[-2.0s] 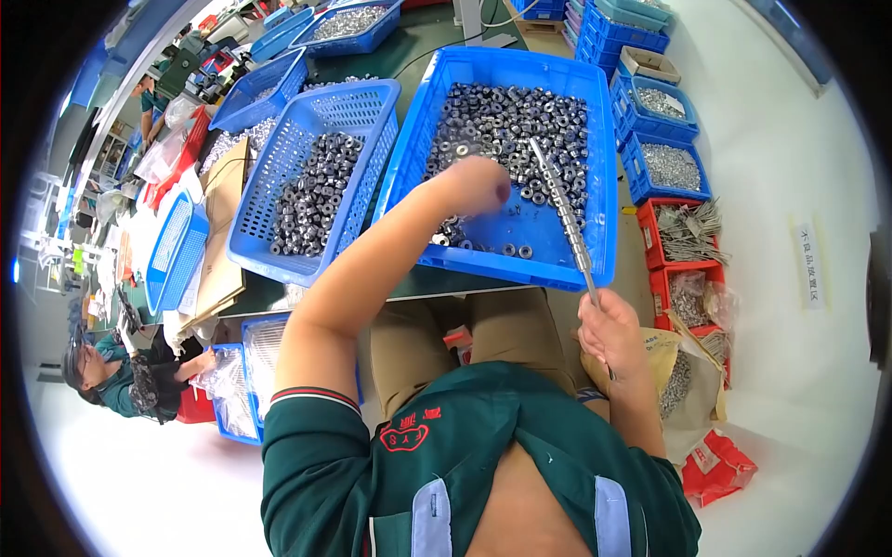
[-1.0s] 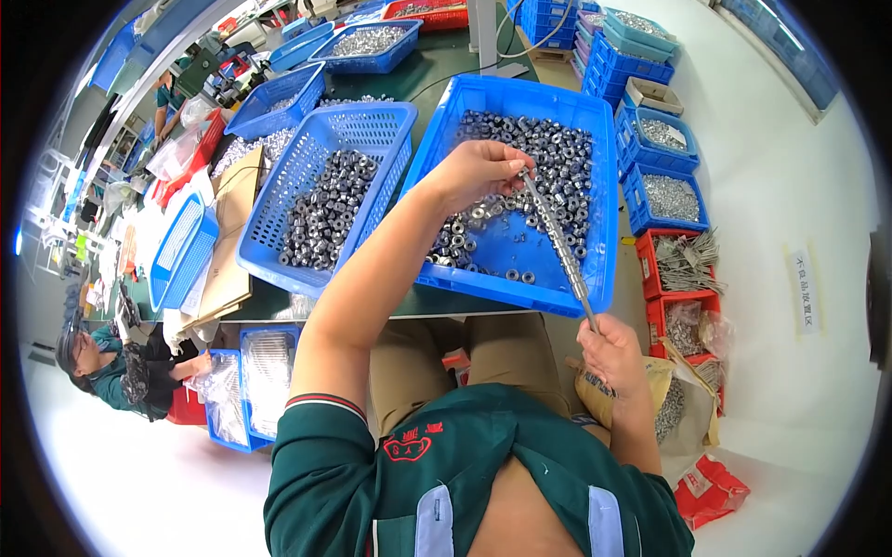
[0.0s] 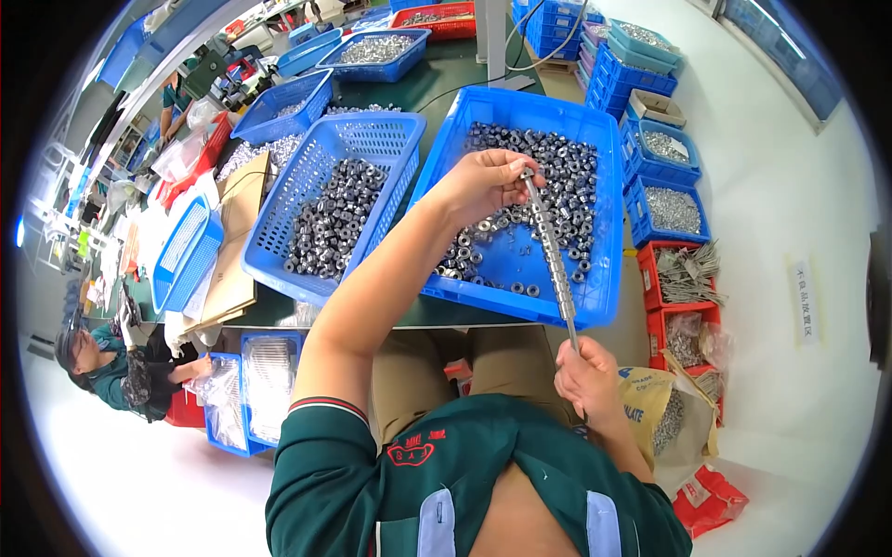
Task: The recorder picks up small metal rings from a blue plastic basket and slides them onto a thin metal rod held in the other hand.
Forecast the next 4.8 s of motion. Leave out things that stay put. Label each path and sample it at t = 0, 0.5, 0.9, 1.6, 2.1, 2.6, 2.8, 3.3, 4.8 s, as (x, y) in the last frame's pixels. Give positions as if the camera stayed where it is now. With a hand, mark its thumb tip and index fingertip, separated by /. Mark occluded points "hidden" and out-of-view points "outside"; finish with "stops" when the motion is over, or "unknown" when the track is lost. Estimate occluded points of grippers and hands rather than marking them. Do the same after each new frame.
thin metal rod: (562, 287) (576, 286) (581, 291) (570, 291) (568, 289) (560, 281) (543, 278) (427, 238) (584, 275)
stack of small metal rings: (552, 252) (568, 249) (571, 249) (556, 255) (555, 252) (550, 240) (526, 234) (387, 193) hidden
left hand: (523, 164)/(537, 167) (526, 165)/(533, 178) (496, 232)/(500, 226) (526, 175)/(533, 174) (528, 174)/(530, 176) (523, 168)/(535, 162) (494, 168)/(508, 160) (420, 229)/(427, 216) (485, 166)/(494, 152)
right hand: (569, 351)/(564, 362) (583, 338)/(576, 353) (586, 342)/(582, 353) (577, 348)/(578, 357) (571, 347)/(571, 356) (558, 339)/(558, 347) (545, 335)/(545, 343) (426, 243)/(429, 256) (580, 322)/(578, 333)

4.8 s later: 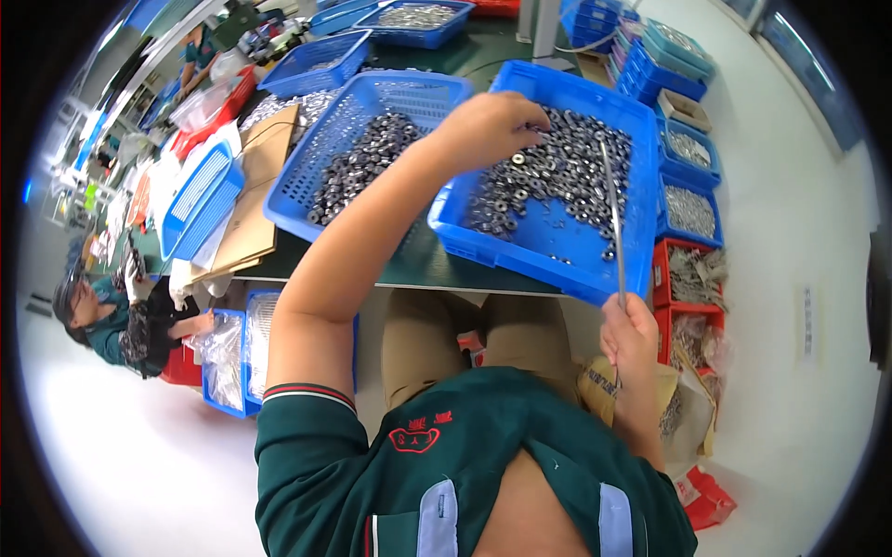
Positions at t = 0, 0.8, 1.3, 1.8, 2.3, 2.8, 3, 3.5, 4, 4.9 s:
thin metal rod: (620, 255) (615, 267) (593, 267) (605, 257) (612, 264) (604, 264) (592, 263) (596, 268) (614, 265) (592, 267)
stack of small metal rings: hidden hidden (564, 159) (600, 214) (612, 254) (603, 260) (593, 264) (597, 271) (614, 263) (593, 272)
left hand: (536, 137)/(545, 124) (539, 174)/(549, 160) (563, 145)/(564, 146) (596, 207)/(603, 203) (523, 208)/(531, 199) (546, 186)/(545, 184) (560, 152)/(564, 157) (569, 176)/(565, 179) (531, 217)/(537, 206) (552, 150)/(561, 158)
right hand: (612, 300)/(609, 311) (608, 319)/(606, 327) (591, 323)/(591, 330) (599, 311)/(596, 319) (604, 320)/(602, 327) (598, 323)/(596, 330) (591, 326)/(591, 335) (600, 330)/(600, 335) (607, 325)/(605, 333) (594, 331)/(595, 337)

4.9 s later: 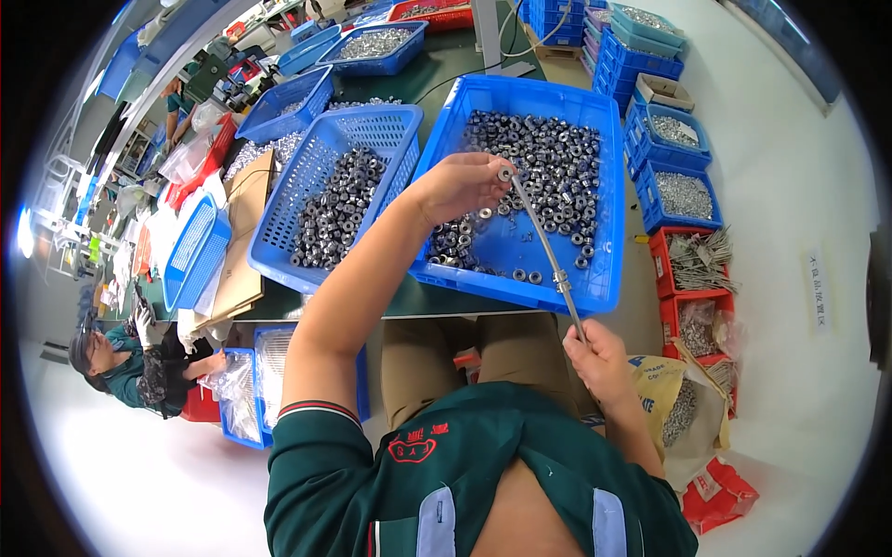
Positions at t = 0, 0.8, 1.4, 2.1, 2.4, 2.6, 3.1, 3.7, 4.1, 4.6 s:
thin metal rod: (560, 276) (553, 273) (572, 267) (582, 262) (571, 276) (571, 274) (563, 274) (563, 275) (568, 268) (574, 258)
stack of small metal rings: (562, 280) (559, 284) (573, 269) (584, 277) (572, 282) (572, 280) (565, 280) (565, 279) (569, 274) (574, 254)
left hand: (500, 162)/(513, 169) (518, 176)/(519, 179) (488, 207)/(496, 201) (476, 223)/(483, 214) (484, 219)/(485, 213) (479, 225)/(482, 218) (507, 155)/(509, 154) (515, 152)/(525, 155) (537, 172)/(547, 181) (562, 223)/(577, 229)
right hand: (569, 341)/(572, 347) (562, 344)/(565, 352) (573, 325)/(571, 331) (579, 328)/(576, 333) (569, 334)/(569, 341) (570, 333)/(570, 340) (567, 337)/(569, 345) (565, 335)/(568, 345) (568, 328)/(566, 335) (570, 311)/(566, 318)

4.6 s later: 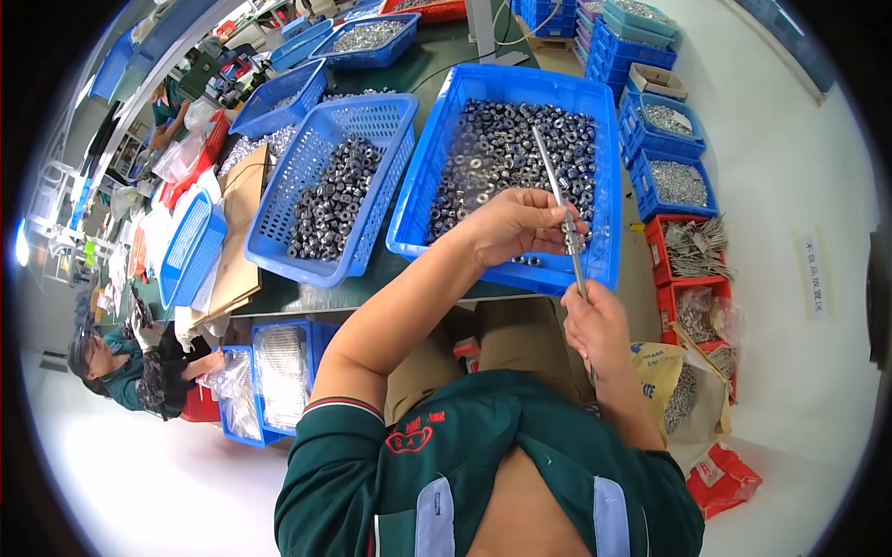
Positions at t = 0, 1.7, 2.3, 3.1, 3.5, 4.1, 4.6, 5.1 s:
thin metal rod: (573, 242) (564, 254) (558, 259) (581, 261) (578, 256) (568, 256) (563, 261) (558, 252)
stack of small metal rings: (573, 238) (566, 257) (557, 256) (579, 252) (576, 249) (567, 252) (562, 255) (557, 246)
left hand: (561, 208)/(576, 213) (505, 148)/(512, 158) (524, 149)/(529, 150) (498, 221)/(504, 211) (503, 211)/(508, 203) (495, 137)/(502, 140) (511, 152)/(519, 155) (539, 217)/(554, 209)
right hand: (571, 295)/(567, 302) (574, 312)/(576, 319) (563, 315)/(563, 322) (579, 310)/(578, 316) (578, 308)/(578, 314) (571, 313)/(575, 319) (570, 317)/(574, 325) (561, 310)/(558, 315)

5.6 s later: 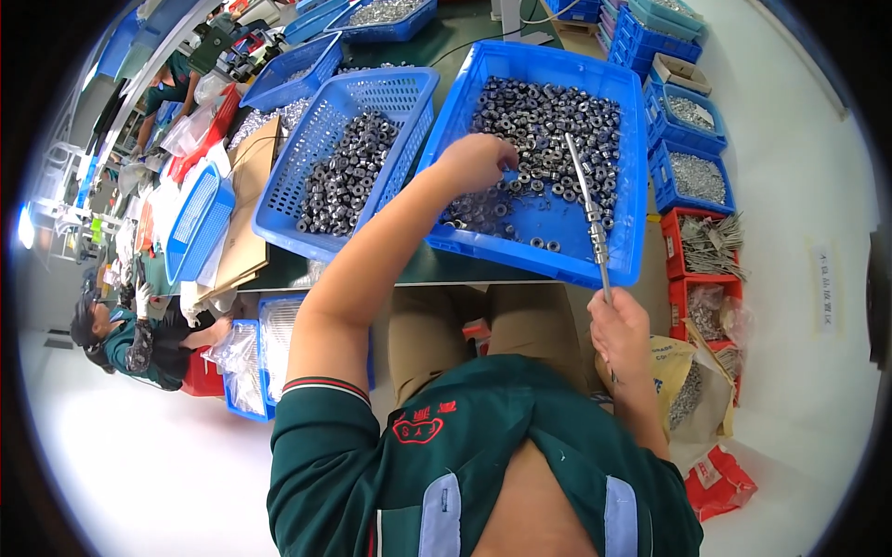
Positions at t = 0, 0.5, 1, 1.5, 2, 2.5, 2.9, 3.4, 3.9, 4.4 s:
thin metal rod: (599, 248) (595, 247) (580, 248) (578, 252) (575, 252) (576, 244) (596, 251) (595, 255) (593, 252) (587, 254)
stack of small metal rings: (598, 235) (593, 233) (579, 242) (575, 247) (574, 249) (571, 231) (593, 239) (590, 238) (589, 237) (581, 239)
left hand: (498, 172)/(509, 165) (505, 176)/(506, 169) (524, 133)/(538, 134) (518, 132)/(525, 137) (515, 135)/(528, 136) (547, 196)/(561, 193) (492, 183)/(500, 172) (487, 190)/(494, 186) (487, 195)/(495, 189) (513, 133)/(520, 138)
right hand: (596, 300)/(594, 306) (593, 299)/(592, 306) (589, 307)/(590, 314) (589, 315)/(589, 322) (588, 316)/(586, 326) (583, 302)/(578, 311) (599, 309)/(595, 315) stops

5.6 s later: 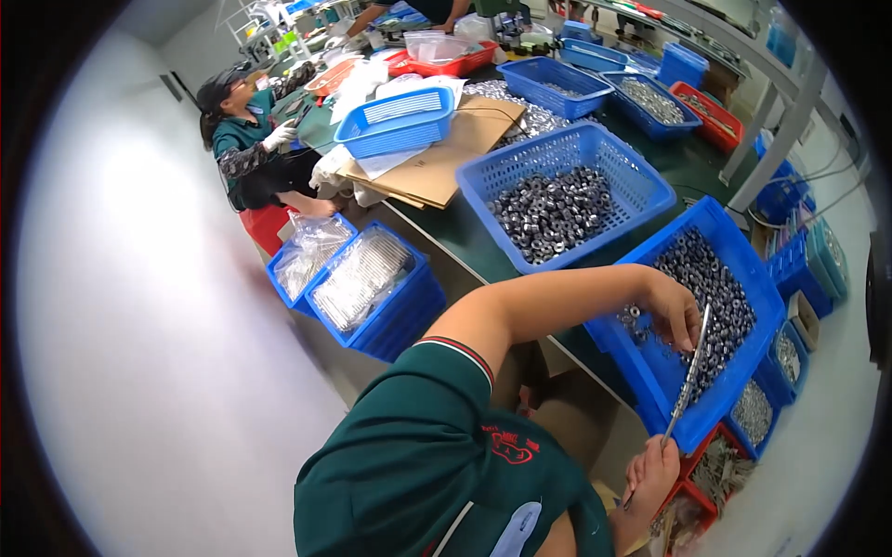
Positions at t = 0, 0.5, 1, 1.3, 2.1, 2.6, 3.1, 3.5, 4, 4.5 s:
left hand: (684, 351)/(682, 352) (645, 341)/(651, 335) (691, 316)/(694, 317) (711, 291)/(716, 294) (707, 296)/(710, 299) (709, 331)/(717, 330) (654, 309)/(659, 305) (643, 300)/(648, 301) (710, 276)/(711, 289) (712, 298)/(714, 305)

